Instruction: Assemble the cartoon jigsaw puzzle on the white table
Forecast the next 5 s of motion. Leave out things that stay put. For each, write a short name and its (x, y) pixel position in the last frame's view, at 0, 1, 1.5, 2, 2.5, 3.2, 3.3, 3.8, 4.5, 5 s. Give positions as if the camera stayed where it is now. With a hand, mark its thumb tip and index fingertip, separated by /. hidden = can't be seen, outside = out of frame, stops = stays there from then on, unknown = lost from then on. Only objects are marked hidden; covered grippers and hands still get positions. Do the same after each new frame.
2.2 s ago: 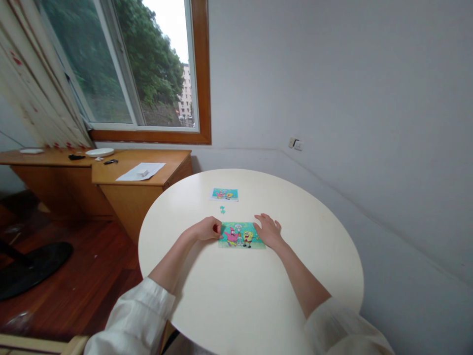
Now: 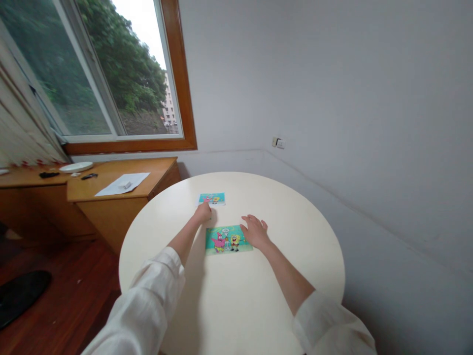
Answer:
small turquoise puzzle piece: hidden hidden hidden hidden hidden (207, 211) (210, 212) (224, 225) (246, 221) (247, 231)
left hand: (208, 216)/(209, 214) (206, 212)/(207, 211) (207, 213)/(208, 212) (206, 212)/(208, 212) (206, 218)/(206, 216) (207, 216)/(207, 215) (209, 213)/(208, 214) (223, 226)/(217, 228) (212, 220)/(211, 222) (209, 220)/(209, 222)

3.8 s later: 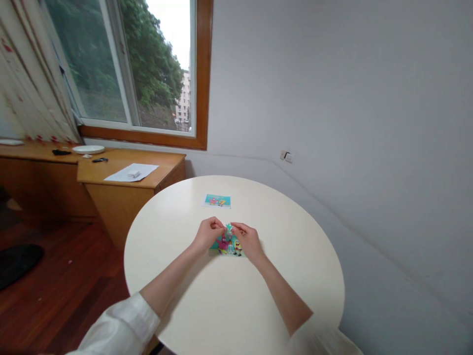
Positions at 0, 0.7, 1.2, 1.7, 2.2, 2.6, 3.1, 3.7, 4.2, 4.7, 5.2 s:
small turquoise puzzle piece: (229, 228) (251, 228) (249, 237) stops
small turquoise puzzle piece: (214, 219) (214, 219) (214, 219) (214, 219) (214, 219) (214, 219) (214, 219) (206, 222) (203, 222) (203, 222) (206, 221)
left hand: (229, 229)/(223, 230) (218, 221)/(216, 222) (215, 221)/(214, 223) (214, 221)/(214, 222) (213, 221)/(213, 221) (213, 221)/(213, 221) (209, 221)/(211, 219) (205, 224)/(209, 227) (200, 225)/(203, 224) (201, 225)/(202, 222) (206, 223)/(208, 222)
right hand: (233, 227)/(229, 225) (250, 226)/(249, 227) (252, 238)/(250, 241) (250, 240)/(249, 242) (248, 242)/(250, 241) (249, 243)/(251, 241) (248, 233)/(252, 236) (250, 231)/(250, 234) (251, 227)/(251, 229) (249, 229)/(248, 231) (249, 229)/(247, 229)

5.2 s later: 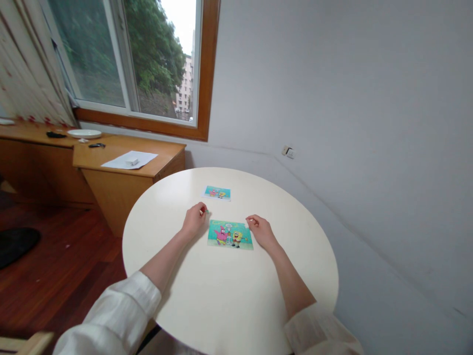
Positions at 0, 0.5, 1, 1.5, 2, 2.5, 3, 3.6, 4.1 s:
cartoon jigsaw puzzle: (230, 234) (230, 234) (230, 234) (230, 234) (230, 234) (229, 228) (227, 219) (226, 214) (226, 214)
small turquoise puzzle piece: (205, 211) (226, 225) (247, 220) (245, 223) (245, 225) hidden hidden hidden hidden
left hand: (205, 213)/(207, 213) (230, 228)/(222, 225) (228, 231)/(230, 225) (239, 251)/(240, 237) unknown
right hand: (248, 221)/(245, 221) (228, 230)/(224, 226) (247, 221)/(246, 220) (246, 222)/(244, 223) (246, 224)/(244, 224) (251, 216)/(247, 212) (238, 219)/(241, 212) (242, 225)/(248, 205) (233, 255)/(236, 235)

